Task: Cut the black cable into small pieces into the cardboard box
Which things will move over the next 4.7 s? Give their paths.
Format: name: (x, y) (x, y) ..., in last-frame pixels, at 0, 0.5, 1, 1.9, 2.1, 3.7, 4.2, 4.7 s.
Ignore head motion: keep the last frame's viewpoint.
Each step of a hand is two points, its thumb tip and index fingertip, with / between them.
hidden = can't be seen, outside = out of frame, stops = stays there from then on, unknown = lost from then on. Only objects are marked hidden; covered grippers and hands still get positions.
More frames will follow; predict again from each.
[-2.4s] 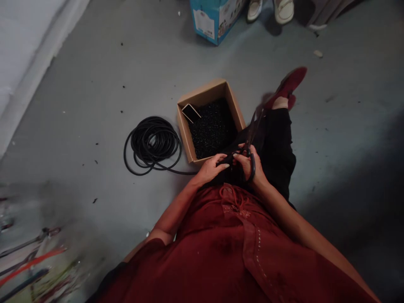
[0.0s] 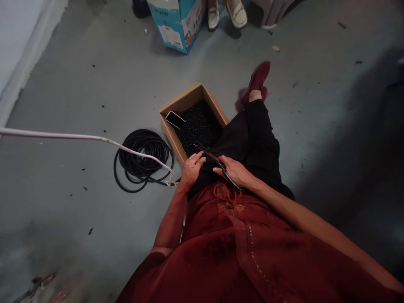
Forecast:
large scissors: (220, 164) (219, 163) (219, 163) (224, 145) (221, 144) (225, 162) (221, 161) (220, 158)
left hand: (204, 158)/(205, 152) (205, 157)/(207, 152) (205, 158)/(207, 153) (208, 160)/(206, 149) (213, 164)/(209, 150) unknown
right hand: (214, 170)/(216, 164) (217, 168)/(220, 165) (218, 168)/(221, 165) (218, 156)/(220, 149) (214, 154)/(216, 146) (218, 170)/(219, 160) (215, 170)/(216, 158) (215, 167)/(217, 160)

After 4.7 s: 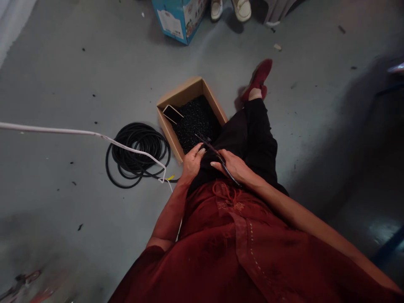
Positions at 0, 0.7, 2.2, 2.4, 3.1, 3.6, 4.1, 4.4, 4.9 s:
large scissors: (218, 156) (216, 156) (227, 153) (227, 159) (221, 159) (220, 160) stops
right hand: (213, 165)/(216, 157) (213, 162)/(218, 160) (222, 160)/(223, 153) (222, 167)/(224, 157) (216, 169)/(218, 158) (217, 166)/(219, 162) stops

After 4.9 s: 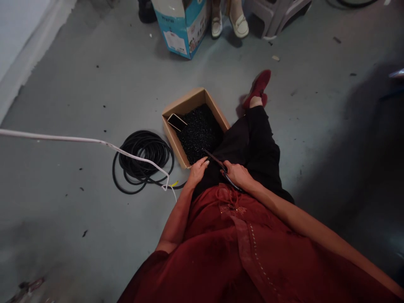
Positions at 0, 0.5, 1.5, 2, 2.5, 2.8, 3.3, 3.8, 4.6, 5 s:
large scissors: (222, 166) (227, 166) (226, 168) (225, 168) (222, 166) (224, 168) (224, 167) (229, 157) (232, 147) (233, 170)
right hand: (222, 171)/(224, 168) (224, 171)/(226, 167) (224, 175)/(227, 167) (221, 174)/(224, 166) (218, 176)/(222, 164) (219, 173)/(222, 166) (219, 172)/(226, 171) (222, 165)/(224, 159) (224, 155)/(225, 149) (228, 177)/(229, 168)

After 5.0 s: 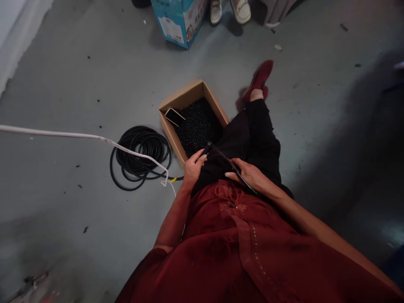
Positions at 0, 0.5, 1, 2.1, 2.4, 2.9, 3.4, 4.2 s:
large scissors: (232, 166) (227, 165) (224, 163) (222, 164) (222, 165) (227, 164) (229, 165) (224, 166)
right hand: (227, 174)/(228, 164) (221, 173)/(223, 163) (218, 173)/(220, 163) (223, 170)/(225, 168) (222, 169)/(225, 167) (224, 168)/(228, 167) (224, 170)/(227, 167) (220, 172)/(223, 166)

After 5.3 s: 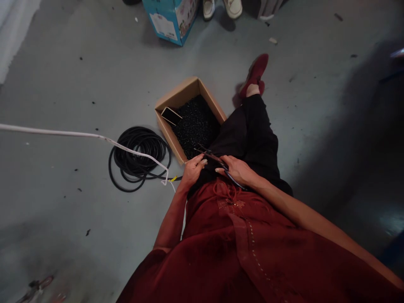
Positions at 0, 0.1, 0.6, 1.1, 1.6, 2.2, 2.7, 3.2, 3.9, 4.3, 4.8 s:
left hand: (206, 160)/(208, 155) (206, 160)/(208, 155) (205, 163)/(208, 159) (204, 163)/(207, 163) (203, 163)/(205, 161) (201, 160)/(201, 152) stops

